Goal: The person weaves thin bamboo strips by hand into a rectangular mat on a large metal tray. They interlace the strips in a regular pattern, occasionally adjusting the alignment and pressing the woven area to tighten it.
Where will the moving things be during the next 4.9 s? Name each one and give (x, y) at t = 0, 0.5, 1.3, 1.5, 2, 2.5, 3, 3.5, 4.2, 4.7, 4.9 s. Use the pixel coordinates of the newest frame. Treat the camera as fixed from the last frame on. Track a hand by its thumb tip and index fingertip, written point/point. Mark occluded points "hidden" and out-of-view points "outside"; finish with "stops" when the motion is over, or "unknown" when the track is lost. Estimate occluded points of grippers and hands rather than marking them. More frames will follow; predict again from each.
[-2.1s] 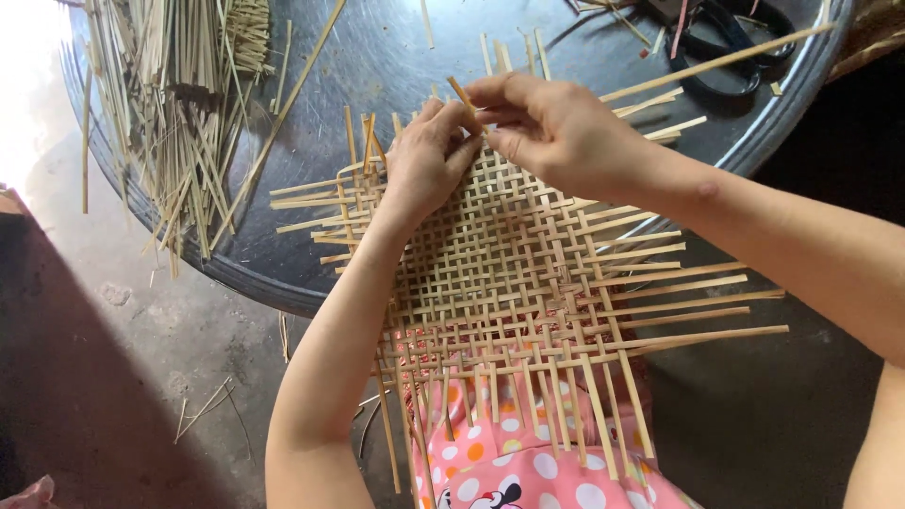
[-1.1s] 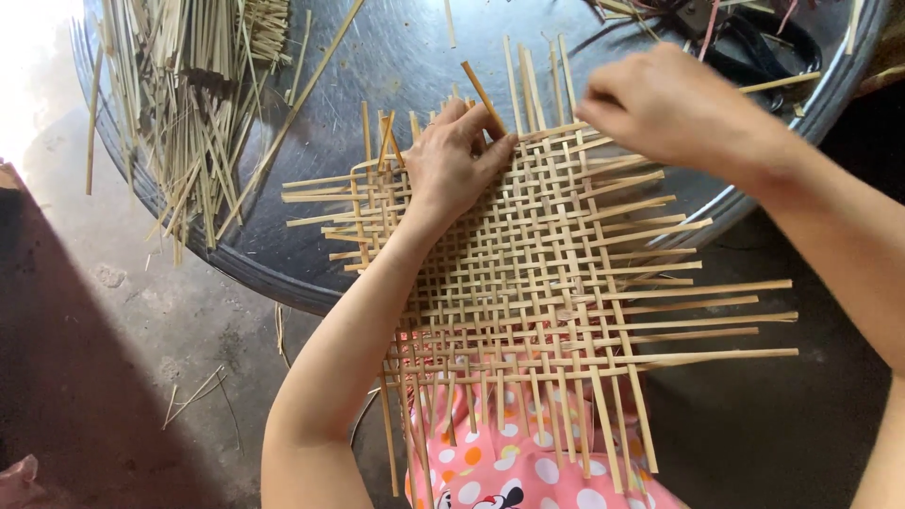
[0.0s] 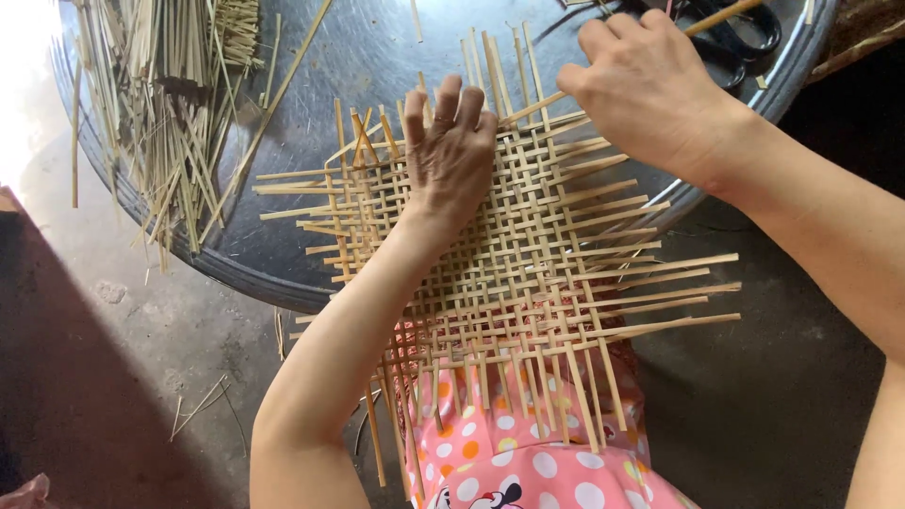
long bamboo strip: (559, 96) (545, 90) (578, 70) (568, 61) (567, 52) (567, 57) (586, 94) (595, 80) (582, 81) (568, 105) (586, 102)
left hand: (469, 139)/(479, 130) (486, 121)/(488, 118) (494, 124)/(500, 123) (493, 124)/(496, 123) (492, 124)/(492, 122) (497, 122)/(495, 121) (495, 126)/(487, 126) (492, 124)/(487, 123) (491, 119)/(486, 124) (502, 123)/(495, 121) (498, 126)/(496, 126)
right hand: (606, 85)/(588, 89) (585, 68)/(572, 67) (535, 136)/(579, 148) (545, 110)/(527, 56) (491, 41)/(486, 42) (528, 114)/(532, 108) (620, 133)/(616, 125) (532, 10)/(520, 15) (585, 93)/(576, 96) (566, 100)/(550, 76) (539, 125)/(543, 113)

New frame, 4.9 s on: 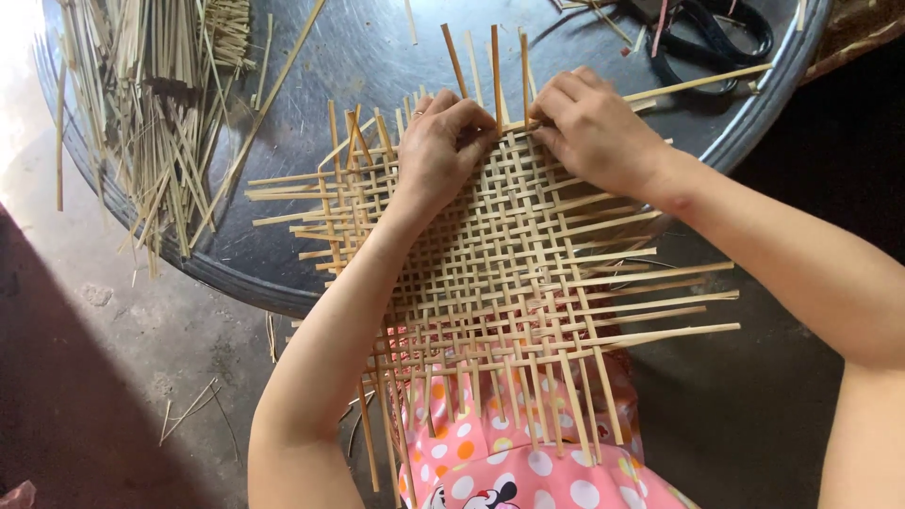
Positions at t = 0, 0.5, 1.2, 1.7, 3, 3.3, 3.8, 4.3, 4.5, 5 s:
long bamboo strip: (583, 109) (562, 112) (572, 110) (489, 132) (526, 117) (520, 112) (529, 108) stops
left hand: (494, 131)/(492, 131) (476, 130)/(481, 122) (290, 337)/(316, 292) (241, 311)/(284, 295) (336, 171)/(342, 165) (330, 175)/(336, 174) (322, 173)/(321, 174) (339, 176)/(351, 173) (350, 177)/(352, 173) (342, 161)/(322, 148)
right hand: (535, 131)/(539, 118) (544, 148)/(522, 142) (509, 172)/(507, 124) (506, 171)/(494, 124) (508, 170)/(491, 121) (503, 165)/(488, 123) (405, 167)/(379, 143) (402, 171)/(374, 150) (399, 176)/(374, 150) (400, 182)/(377, 157)

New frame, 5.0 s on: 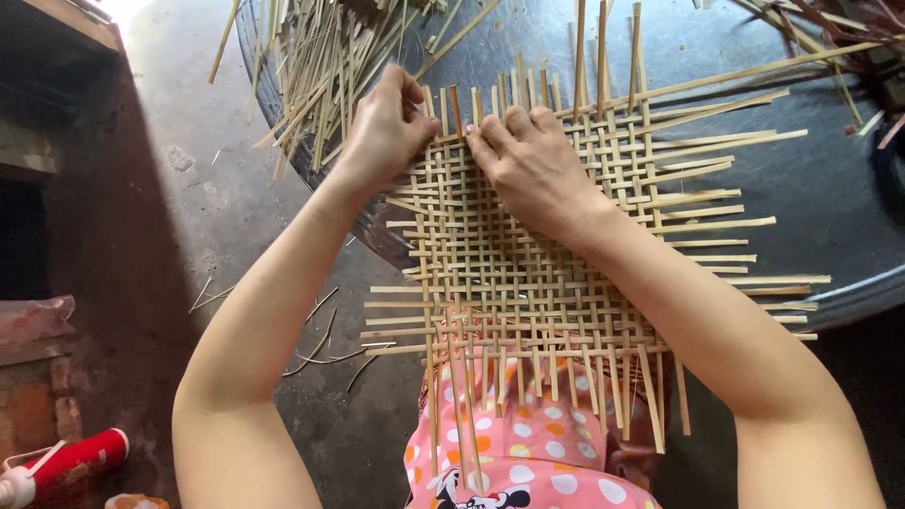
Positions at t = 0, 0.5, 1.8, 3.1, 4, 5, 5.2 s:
left hand: (436, 123)/(420, 105) (445, 130)/(439, 132) (450, 120)/(453, 112) (457, 106)/(447, 101) (446, 129)/(435, 123) (436, 157)/(437, 154) (436, 148)/(433, 128)
right hand: (492, 153)/(472, 125) (493, 159)/(466, 131) (492, 155)/(470, 146) (481, 155)/(463, 127) (486, 157)/(462, 132) (513, 162)/(440, 132) (523, 158)/(434, 141)

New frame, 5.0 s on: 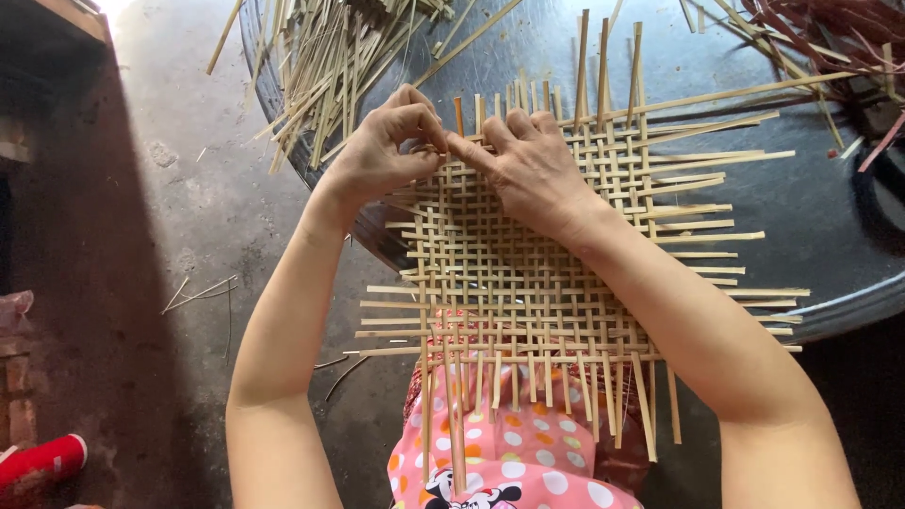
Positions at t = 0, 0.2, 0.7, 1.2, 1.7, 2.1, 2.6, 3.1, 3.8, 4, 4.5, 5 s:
left hand: (443, 155)/(445, 153) (444, 146)/(443, 126) (432, 134)/(435, 127) (429, 160)/(441, 156) (437, 157)/(443, 133) (425, 138)/(436, 101) (385, 217)/(399, 210) (434, 196)/(434, 163) (450, 173)/(461, 173) (451, 197)/(440, 169) (359, 373)/(384, 309) (429, 376)/(437, 359)
right hand: (515, 167)/(445, 133) (525, 164)/(440, 142) (521, 170)/(450, 144) (488, 171)/(445, 142) (516, 168)/(451, 143) (518, 165)/(452, 145) (511, 161)/(450, 142) (503, 164)/(454, 148) (492, 168)/(453, 133) (491, 165)/(456, 149) (502, 164)/(452, 146) (506, 162)/(448, 146)

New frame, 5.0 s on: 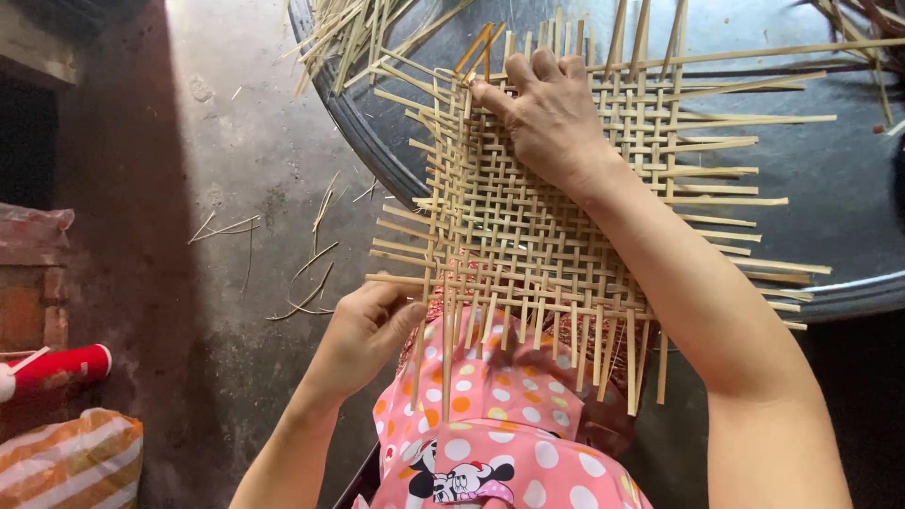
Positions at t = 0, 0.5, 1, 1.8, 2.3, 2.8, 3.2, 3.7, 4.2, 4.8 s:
woven bamboo mat: (549, 195) (559, 197) (558, 198) (580, 191) (576, 195) (569, 195) (564, 198) (557, 196) (550, 197) (530, 195)
long bamboo strip: (673, 59) (681, 60) (689, 58) (705, 57) (697, 56) (690, 58) (672, 62) (664, 60) (654, 60) (619, 66)
left hand: (425, 304)/(435, 292) (454, 305)/(457, 300) (379, 254)/(401, 241) (492, 90)/(489, 47) (530, 105)/(507, 57) (536, 92)/(506, 52) (480, 78)/(499, 48) (433, 78)/(495, 53) (415, 81)/(480, 48) (458, 222)/(451, 162)
right hand: (531, 106)/(474, 82) (524, 107)/(477, 90) (522, 110)/(485, 84) (525, 106)/(495, 87) (504, 121)/(498, 77) (507, 110)/(527, 125) (501, 100)/(496, 112) (473, 127)/(478, 120) (466, 139)/(479, 119) (468, 139)/(465, 97)

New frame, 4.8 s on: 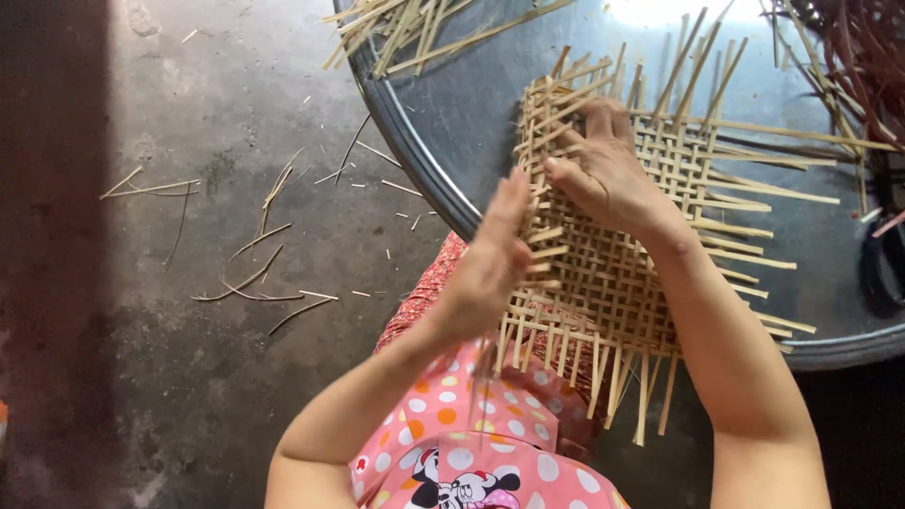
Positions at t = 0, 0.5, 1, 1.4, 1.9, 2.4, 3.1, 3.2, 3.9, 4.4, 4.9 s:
woven bamboo mat: (600, 226) (599, 229) (611, 229) (619, 226) (628, 224) (625, 231) (635, 226) (632, 228) (618, 225) stops
long bamboo strip: (713, 122) (714, 124) (722, 121) (732, 122) (749, 122) (744, 125) (738, 123) (738, 123) (753, 126) (738, 128) (738, 128)
left hand: (528, 243)/(525, 180) (564, 295)/(546, 209) (550, 289)/(558, 205) (562, 135)/(550, 84) (596, 143)/(571, 87) (610, 139)/(575, 86) (574, 277)/(557, 191) (572, 275)/(557, 191) (522, 93)/(549, 76) (509, 86)/(540, 73) (470, 58)/(537, 63)
right hand: (547, 159)/(530, 112) (545, 176)/(530, 118) (554, 166)/(541, 109) (556, 167)/(544, 105) (571, 153)/(568, 92) (565, 156)/(568, 92) (559, 169)/(549, 114) (559, 170)/(549, 115) (562, 147)/(557, 99) (605, 187)/(617, 129) (603, 190)/(626, 142)

